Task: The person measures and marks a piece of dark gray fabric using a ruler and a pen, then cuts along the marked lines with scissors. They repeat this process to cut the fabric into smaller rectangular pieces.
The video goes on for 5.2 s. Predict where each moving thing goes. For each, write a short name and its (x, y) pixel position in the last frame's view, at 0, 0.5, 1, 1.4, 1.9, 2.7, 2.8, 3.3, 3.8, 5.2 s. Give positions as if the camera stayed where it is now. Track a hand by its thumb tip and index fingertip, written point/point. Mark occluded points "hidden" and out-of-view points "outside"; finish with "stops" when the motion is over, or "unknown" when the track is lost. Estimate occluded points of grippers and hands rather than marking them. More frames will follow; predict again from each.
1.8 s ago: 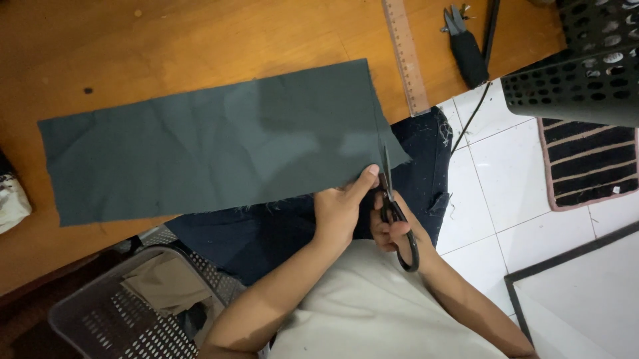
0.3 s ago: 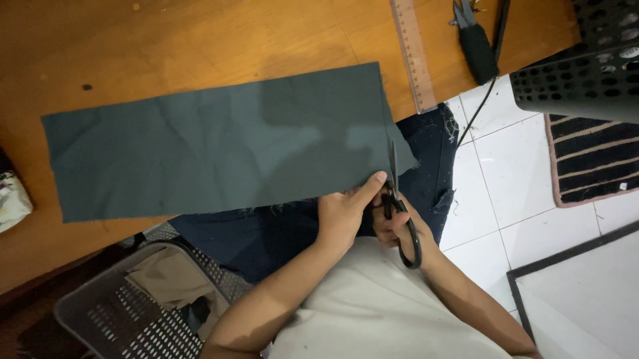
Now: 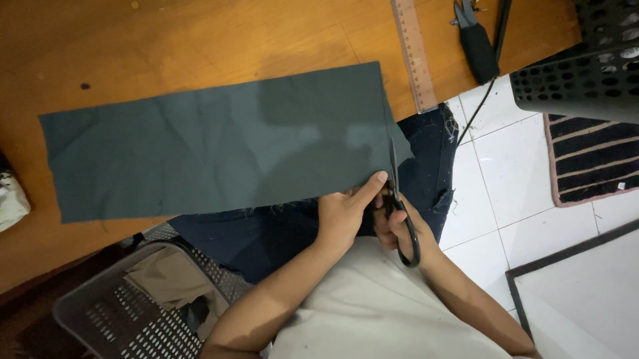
left hand: (380, 175)/(370, 176) (386, 169)/(380, 191) (388, 176)/(381, 199) (385, 175)/(377, 196) (382, 175)/(373, 194) (382, 177)/(372, 182) (387, 179)/(372, 184) (382, 175)/(367, 183) (384, 188)/(372, 186) (383, 188)/(372, 187)
right hand: (399, 210)/(374, 210) (408, 204)/(377, 215) (403, 202)/(378, 221) (408, 205)/(384, 224) (404, 203)/(385, 227) (409, 205)/(384, 223) (406, 203)/(388, 223) (400, 200)/(384, 224) (404, 199)/(380, 217) (402, 192)/(390, 214)

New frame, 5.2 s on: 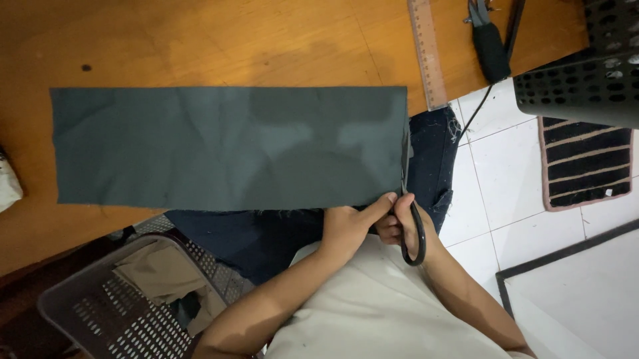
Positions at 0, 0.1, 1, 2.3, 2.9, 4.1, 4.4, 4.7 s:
left hand: (395, 184)/(382, 183) (395, 183)/(381, 187) (387, 192)/(378, 182) (391, 199)/(382, 189) (393, 205)/(378, 184) (398, 206)/(381, 191) (393, 204)/(382, 192) (391, 206)/(380, 193)

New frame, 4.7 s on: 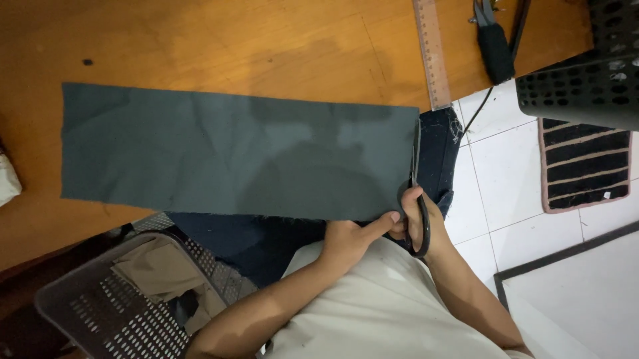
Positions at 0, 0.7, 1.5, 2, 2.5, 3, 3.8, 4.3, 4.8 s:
black-handled scissors: (414, 183) (417, 184) (416, 182) (418, 182) (418, 181) (421, 178) (421, 174) (422, 173) (438, 170)
left hand: (394, 205)/(383, 192) (387, 207)/(378, 189) (393, 211)/(376, 191) (388, 212)/(378, 194) (390, 208)/(380, 196) (391, 213)/(380, 196) (390, 218)/(378, 196) (384, 216)/(371, 194) (387, 224)/(375, 202)
right hand: (413, 185)/(395, 203) (414, 185)/(397, 213) (416, 173)/(398, 197) (414, 178)/(402, 199) (417, 183)/(401, 205) (420, 176)/(397, 198) (423, 176)/(400, 203) (422, 176)/(401, 203) (423, 167)/(417, 166)

